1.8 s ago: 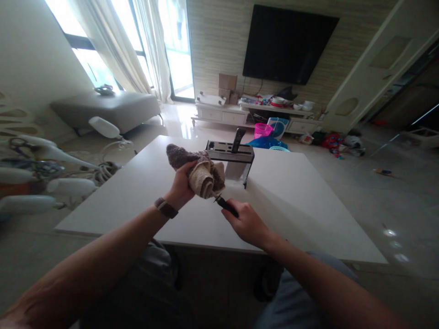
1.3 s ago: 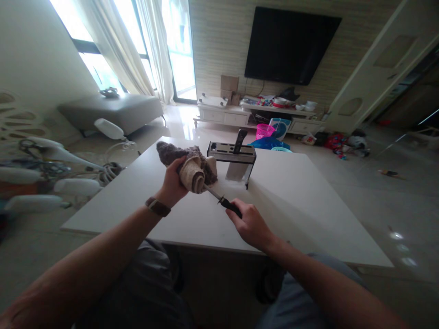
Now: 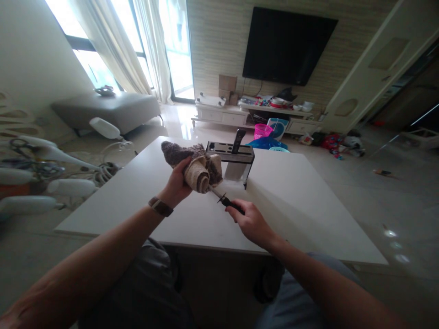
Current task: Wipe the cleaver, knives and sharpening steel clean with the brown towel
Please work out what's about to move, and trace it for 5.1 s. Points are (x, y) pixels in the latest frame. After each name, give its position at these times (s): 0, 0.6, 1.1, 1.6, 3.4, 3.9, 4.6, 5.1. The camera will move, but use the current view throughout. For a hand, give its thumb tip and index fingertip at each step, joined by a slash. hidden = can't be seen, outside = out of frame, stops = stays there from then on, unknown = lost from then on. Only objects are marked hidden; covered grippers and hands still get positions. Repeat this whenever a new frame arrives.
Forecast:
brown and beige towel: (194, 165) (206, 170) (169, 158) (208, 176) (259, 176) (264, 174) (270, 172) (254, 184)
black-handled sharpening steel: (213, 190) (221, 195) (209, 185) (221, 204) (236, 199) (249, 177) (247, 195) (261, 169)
left hand: (194, 157)/(200, 157) (205, 161)/(212, 163) (165, 148)/(172, 147) (203, 164)/(211, 165) (243, 212)/(234, 216) (241, 202)/(230, 210) (244, 210)/(233, 216) (245, 207)/(237, 213)
right hand: (226, 207)/(226, 214) (226, 203)/(226, 214) (229, 207)/(231, 217) (221, 212)/(223, 219) (258, 175)/(258, 175) unknown

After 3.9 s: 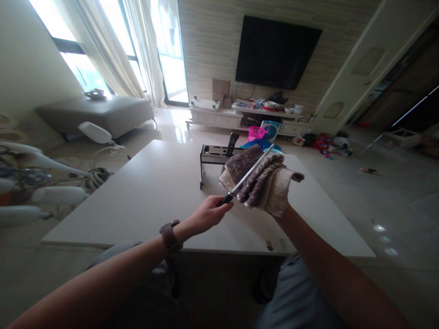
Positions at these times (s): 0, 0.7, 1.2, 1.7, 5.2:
brown and beige towel: (257, 176) (264, 173) (249, 186) (248, 183) hidden
black-handled sharpening steel: (244, 179) (242, 196) (255, 171) (269, 163) (245, 193)

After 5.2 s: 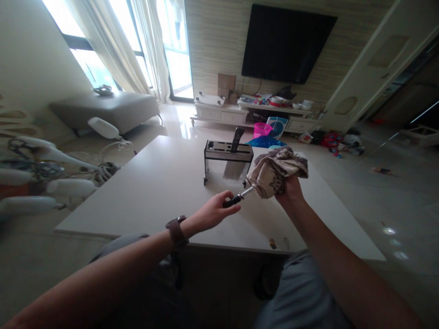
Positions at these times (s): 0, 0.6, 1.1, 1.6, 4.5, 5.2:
brown and beige towel: hidden hidden (263, 177) (247, 188) (248, 186) (288, 165)
black-handled sharpening steel: (250, 190) (250, 189) (233, 197) (267, 168) (271, 168) (256, 188)
left hand: (243, 207)/(235, 207) (236, 200)/(233, 210) (234, 197)/(231, 209) (231, 207)/(232, 213) (236, 206)/(231, 211) (247, 204)/(240, 212)

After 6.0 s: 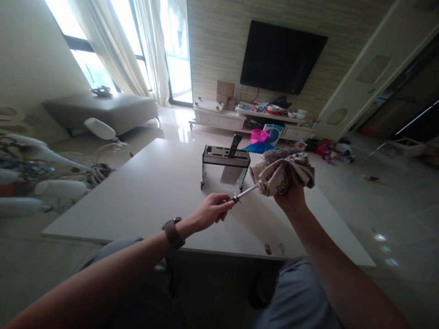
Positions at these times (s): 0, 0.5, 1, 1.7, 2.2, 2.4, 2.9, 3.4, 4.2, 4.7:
brown and beige towel: (282, 171) (267, 177) (252, 184) (286, 170) (255, 183) (250, 190) (254, 183) (282, 173) (281, 173) (248, 189)
black-handled sharpening steel: (251, 189) (274, 167) (276, 168) (251, 190) (247, 181) (270, 164) (278, 163) (251, 193) (250, 188) (271, 169)
left hand: (237, 203)/(230, 211) (238, 204)/(233, 211) (234, 209)/(230, 213) (237, 203)/(228, 215) (234, 196)/(230, 211) (237, 206)/(231, 212) (240, 205)/(229, 214) (242, 213)/(236, 215) (234, 200)/(231, 214) (236, 207)/(238, 210)

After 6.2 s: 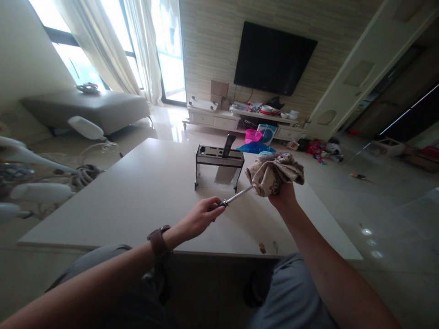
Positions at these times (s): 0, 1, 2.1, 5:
brown and beige towel: (275, 174) (240, 190) (275, 172) (272, 173)
black-handled sharpening steel: (240, 194) (262, 168) (242, 193) (241, 195)
right hand: (279, 163)/(271, 161) (240, 186)/(241, 180) (281, 162)/(273, 159) (269, 168)/(265, 163)

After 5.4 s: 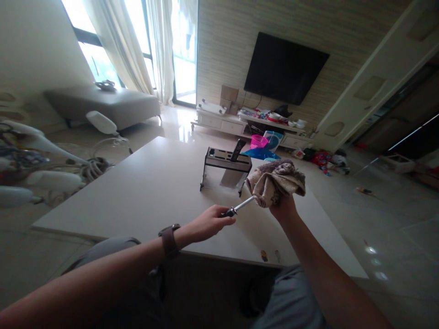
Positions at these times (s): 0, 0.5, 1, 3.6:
left hand: (238, 220)/(231, 224) (237, 222)/(230, 225) (236, 223)/(230, 226) (235, 208)/(225, 223)

